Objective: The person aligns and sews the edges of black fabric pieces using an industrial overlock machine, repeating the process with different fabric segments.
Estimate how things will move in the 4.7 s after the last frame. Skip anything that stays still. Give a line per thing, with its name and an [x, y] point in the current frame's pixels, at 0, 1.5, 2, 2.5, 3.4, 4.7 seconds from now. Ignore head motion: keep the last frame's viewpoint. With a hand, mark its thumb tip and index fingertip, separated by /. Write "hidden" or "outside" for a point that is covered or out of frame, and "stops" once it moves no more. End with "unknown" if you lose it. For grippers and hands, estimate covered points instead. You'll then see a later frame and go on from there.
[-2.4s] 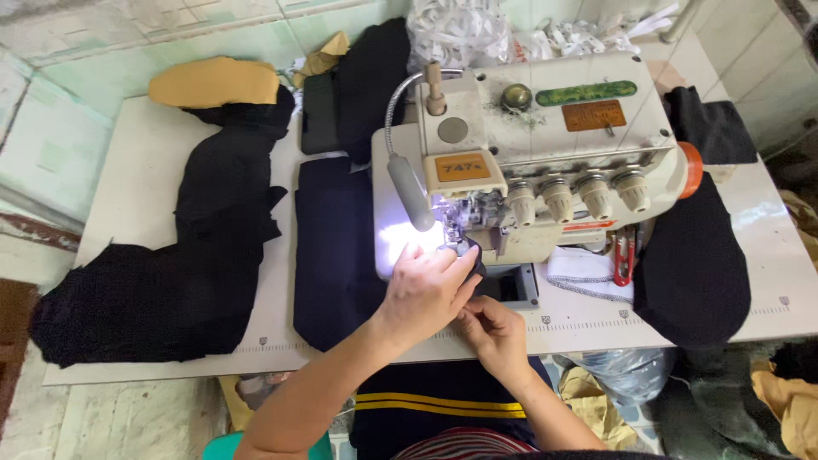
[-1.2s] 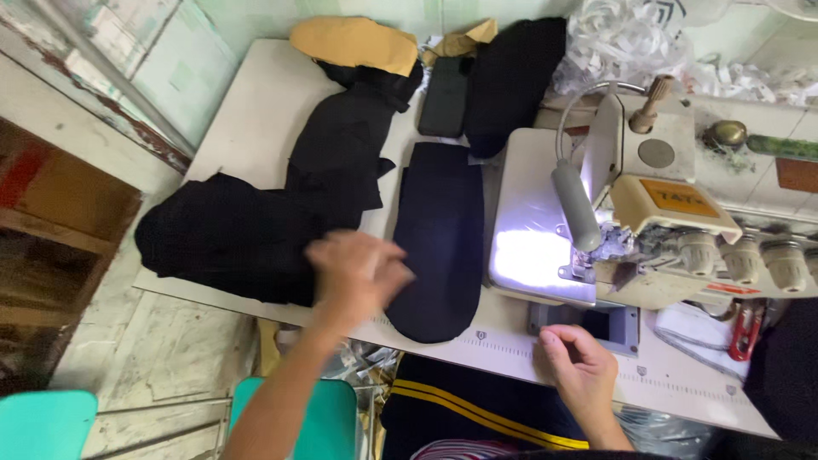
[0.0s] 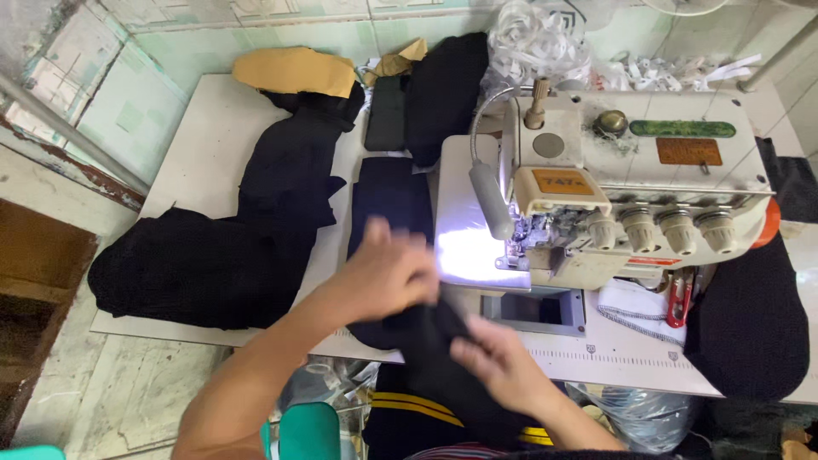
long black fabric strip: [441, 351] [461, 302] [462, 294] [462, 294] [462, 294] [442, 314]
rounded black fabric piece: [751, 319] [751, 319] [751, 304] [723, 312] [582, 355] [468, 323]
left hand: [435, 289]/[426, 297] [478, 252]/[474, 246] unknown
right hand: [452, 346]/[438, 338] [537, 348]/[526, 341] [735, 335]/[741, 338] [653, 351]/[650, 349] [567, 386]/[600, 371] [491, 329]/[507, 342]

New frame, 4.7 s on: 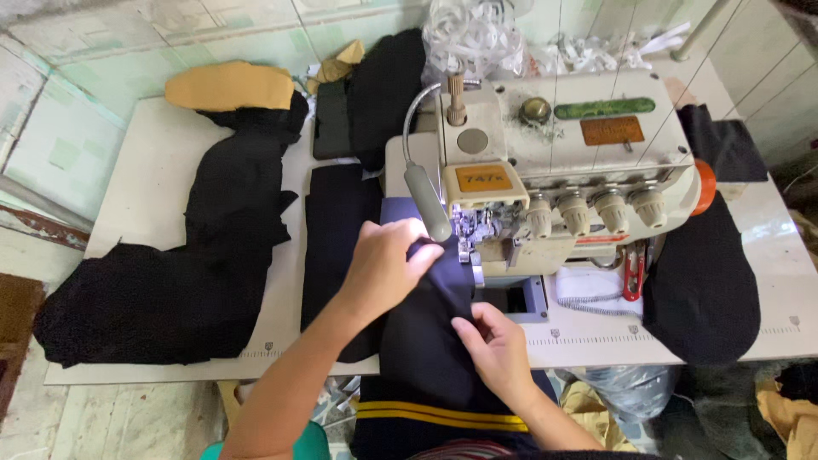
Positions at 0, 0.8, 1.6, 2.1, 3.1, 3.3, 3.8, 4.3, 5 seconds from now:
long black fabric strip: [406, 313] [421, 306] [419, 324] [428, 321] [424, 284] [427, 279] [429, 272] [433, 282] [432, 281]
rounded black fabric piece: [428, 319] [432, 295] [424, 305] [437, 300] [419, 282] [422, 279] [423, 279] [417, 296] [418, 293]
left hand: [438, 249]/[422, 246] [442, 251]/[422, 251] [434, 269]/[435, 260] [449, 255]/[454, 252] [428, 218]/[420, 220] [406, 223]/[400, 200] [401, 313]/[383, 275] [410, 369]/[416, 352] [406, 372]/[415, 354]
right hand: [455, 322]/[472, 333] [453, 318]/[471, 322] [449, 350]/[469, 361] [459, 341]/[484, 355] [462, 304]/[477, 322] [462, 310]/[482, 325] [459, 346]/[456, 347] [464, 363]/[465, 359] [454, 372]/[456, 346]

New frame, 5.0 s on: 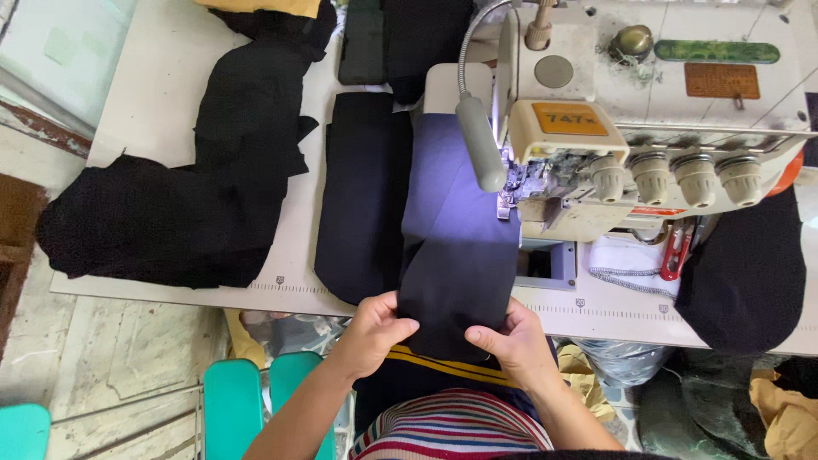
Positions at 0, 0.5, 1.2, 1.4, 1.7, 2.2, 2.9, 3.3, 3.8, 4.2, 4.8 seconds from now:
long black fabric strip: [455, 236] [458, 237] [459, 236] [459, 237] [458, 236] [456, 234] [449, 210] [457, 215] stops
rounded black fabric piece: [460, 250] [463, 249] [464, 249] [464, 250] [461, 249] [458, 247] [450, 217] [460, 222] stops
left hand: [421, 326]/[431, 309] [426, 318]/[432, 301] [426, 317]/[434, 300] [424, 317]/[433, 298] [422, 315]/[430, 298] [417, 313]/[425, 295] [422, 265]/[423, 254] [427, 251]/[437, 253] [423, 265]/[423, 265] [414, 266]/[413, 271] [440, 266]/[442, 260]
right hand: [470, 332]/[472, 306] [462, 327]/[470, 308] [464, 328]/[474, 332] [463, 336]/[475, 347] [460, 338]/[481, 349] [460, 332]/[470, 352] [459, 282]/[463, 285] [454, 284]/[462, 288] [452, 287]/[456, 283] [453, 280]/[449, 276] [481, 258]/[470, 276]

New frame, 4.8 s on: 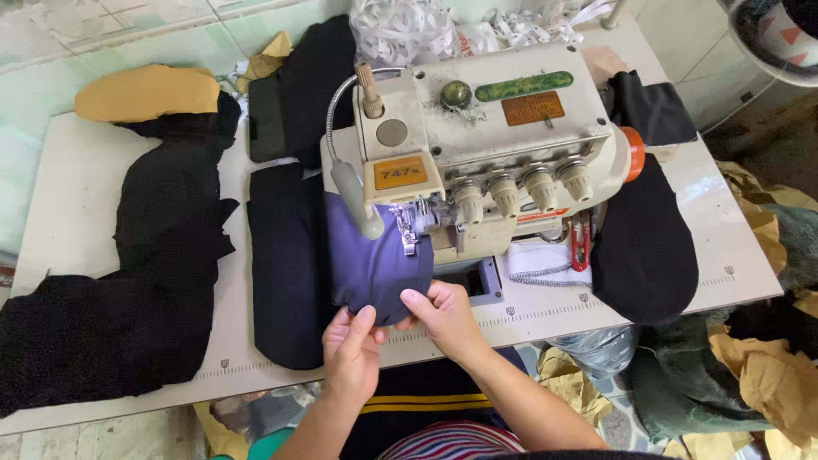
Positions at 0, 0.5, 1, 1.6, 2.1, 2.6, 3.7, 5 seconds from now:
long black fabric strip: [377, 256] [376, 257] [374, 255] [366, 251] [362, 250] [342, 231] [424, 327] hidden
rounded black fabric piece: [380, 261] [376, 263] [377, 261] [364, 253] [359, 252] [338, 231] [415, 330] [53, 343]
left hand: [371, 310]/[373, 303] [375, 304]/[368, 320] [395, 305]/[387, 325] [392, 291]/[402, 282] [395, 294]/[404, 290] [404, 283]/[402, 259] [440, 277]/[439, 257] outside
right hand: [404, 294]/[401, 313] [379, 315]/[380, 327] [407, 303]/[431, 321] [418, 290]/[421, 303] [422, 290]/[410, 284] [422, 281]/[416, 265] [443, 281]/[443, 265] [453, 271]/[448, 269]

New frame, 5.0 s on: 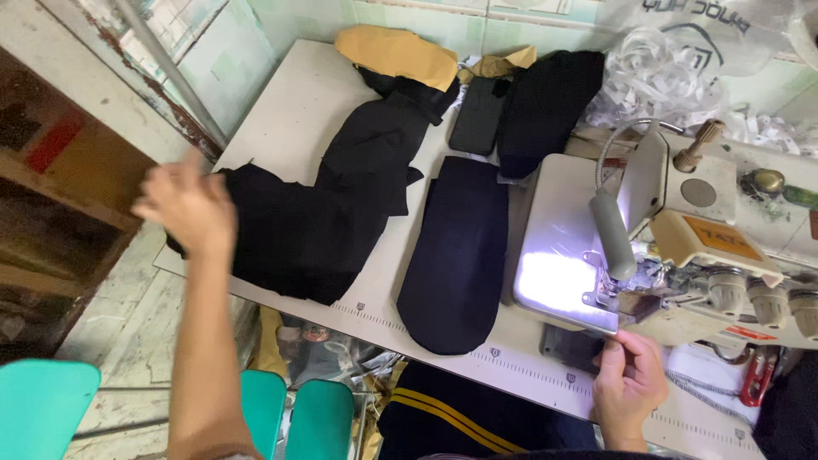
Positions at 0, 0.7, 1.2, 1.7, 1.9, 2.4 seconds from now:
long black fabric strip: [456, 256] [459, 306] [459, 324] [514, 330] [519, 331] [520, 318]
left hand: [220, 183]/[207, 164] [490, 404]/[476, 397] [468, 256]/[464, 253] [562, 259]/[562, 248] [568, 251]/[556, 253] [560, 232]/[558, 236]
right hand: [617, 338]/[613, 333] [485, 345]/[472, 345] [474, 369]/[464, 356] [528, 367]/[515, 353] [541, 362]/[530, 346] [549, 358]/[551, 351]

